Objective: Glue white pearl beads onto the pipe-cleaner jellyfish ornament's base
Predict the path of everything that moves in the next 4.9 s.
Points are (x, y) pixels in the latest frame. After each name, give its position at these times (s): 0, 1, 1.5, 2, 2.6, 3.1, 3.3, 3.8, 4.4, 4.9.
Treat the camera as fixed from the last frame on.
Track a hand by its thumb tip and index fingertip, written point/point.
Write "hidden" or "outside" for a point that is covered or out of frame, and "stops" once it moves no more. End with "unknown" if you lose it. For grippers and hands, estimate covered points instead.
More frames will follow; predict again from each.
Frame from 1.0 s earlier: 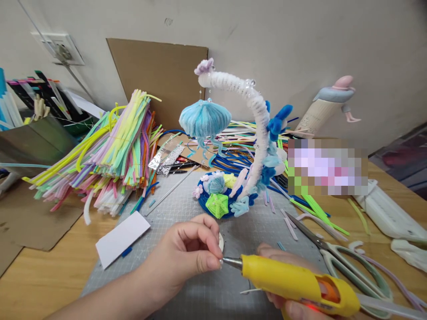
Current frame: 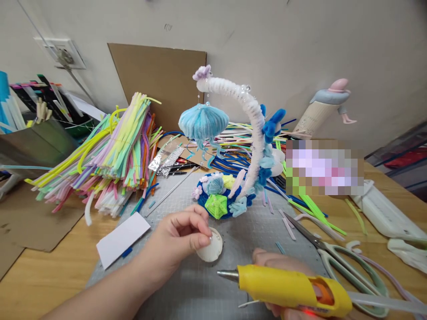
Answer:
left hand: (214, 238)/(209, 239) (217, 194)/(220, 200) (216, 195)/(220, 202) (219, 194)/(225, 195) (218, 195)/(221, 199) (220, 196)/(222, 201) (218, 192)/(220, 200) (211, 191)/(224, 192) (194, 209)/(222, 202) (194, 209)/(222, 202)
right hand: outside/(281, 316) outside/(293, 318) outside/(294, 319) outside/(292, 317) outside/(294, 317) outside/(289, 318) outside/(290, 319) outside/(291, 317) outside outside/(286, 317)

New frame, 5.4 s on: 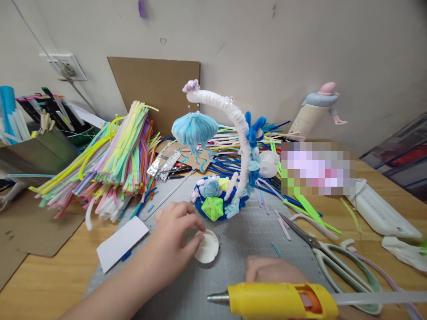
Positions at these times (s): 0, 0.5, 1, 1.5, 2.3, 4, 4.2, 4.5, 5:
yellow hot glue gun: (282, 301) (275, 283) (276, 252) (272, 252) (271, 251) hidden (283, 272) stops
left hand: (199, 232)/(205, 231) (215, 256)/(218, 253) (213, 257)/(216, 254) (214, 255)/(217, 254) (214, 246)/(214, 248) (217, 248)/(214, 246) (219, 251)/(214, 249) (218, 252)/(213, 250) (218, 255)/(214, 253)
right hand: outside (276, 318)/(267, 316) (279, 262)/(270, 285) (274, 262)/(267, 284) (275, 262)/(266, 285) unknown

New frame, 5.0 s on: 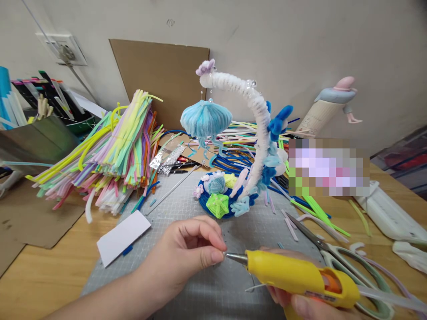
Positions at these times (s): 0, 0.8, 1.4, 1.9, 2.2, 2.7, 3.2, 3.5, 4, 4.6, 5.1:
yellow hot glue gun: (301, 276) (302, 277) (301, 277) (299, 275) (298, 277) (295, 285) (294, 287) (293, 284) stops
white pearl bead: (224, 253) (224, 254) (224, 254) (223, 253) (222, 251) (211, 211) hidden hidden hidden hidden hidden
left hand: (230, 257)/(225, 254) (229, 256)/(225, 252) (230, 257)/(225, 253) (229, 257)/(225, 254) (227, 253)/(221, 250) (213, 211)/(212, 213) (225, 190)/(229, 197) (226, 195)/(228, 199) (226, 193)/(229, 198) (224, 193)/(225, 199) (225, 193)/(225, 193)
right hand: (295, 303)/(281, 301) (297, 310)/(279, 311) (294, 304)/(271, 288) (294, 310)/(279, 311) (295, 313)/(279, 315) outside outside/(287, 316) (297, 318)/(288, 311) (293, 319)/(290, 313) outside (300, 319)/(284, 319)

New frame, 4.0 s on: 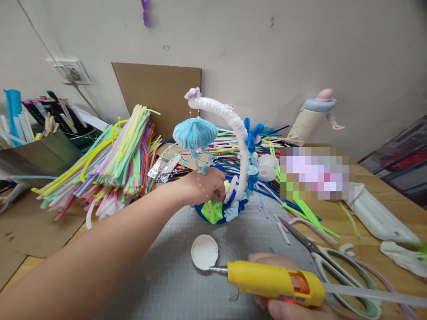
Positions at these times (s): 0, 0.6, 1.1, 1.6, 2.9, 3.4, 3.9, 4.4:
left hand: (220, 199)/(223, 204) (219, 200)/(219, 205) (219, 199)/(219, 200) (219, 201)/(220, 203) (210, 193)/(215, 189) (201, 221)/(211, 212) (210, 220)/(216, 208) (211, 220)/(216, 208)
right hand: (273, 312)/(274, 310) (276, 314)/(275, 317) (277, 311)/(269, 317) (274, 307)/(270, 312) unknown

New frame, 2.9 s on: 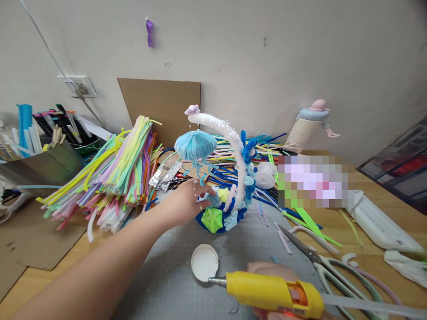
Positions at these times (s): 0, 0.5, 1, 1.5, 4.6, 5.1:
yellow hot glue gun: hidden (269, 298) (269, 296) (268, 296) hidden (275, 274)
left hand: (210, 202)/(215, 198) (201, 230)/(211, 221) (210, 230)/(216, 217) (211, 229)/(216, 216) unknown

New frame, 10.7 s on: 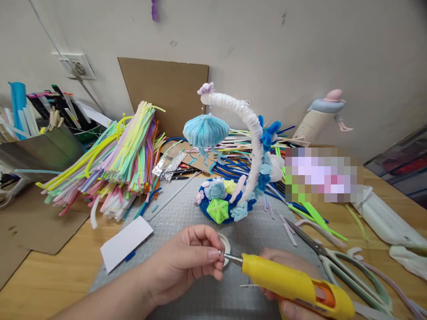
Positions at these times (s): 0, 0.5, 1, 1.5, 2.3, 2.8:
right hand: (287, 305)/(272, 302) (287, 309)/(271, 304) (292, 319)/(276, 306) outside/(282, 309) (285, 303)/(276, 308) outside/(270, 302)

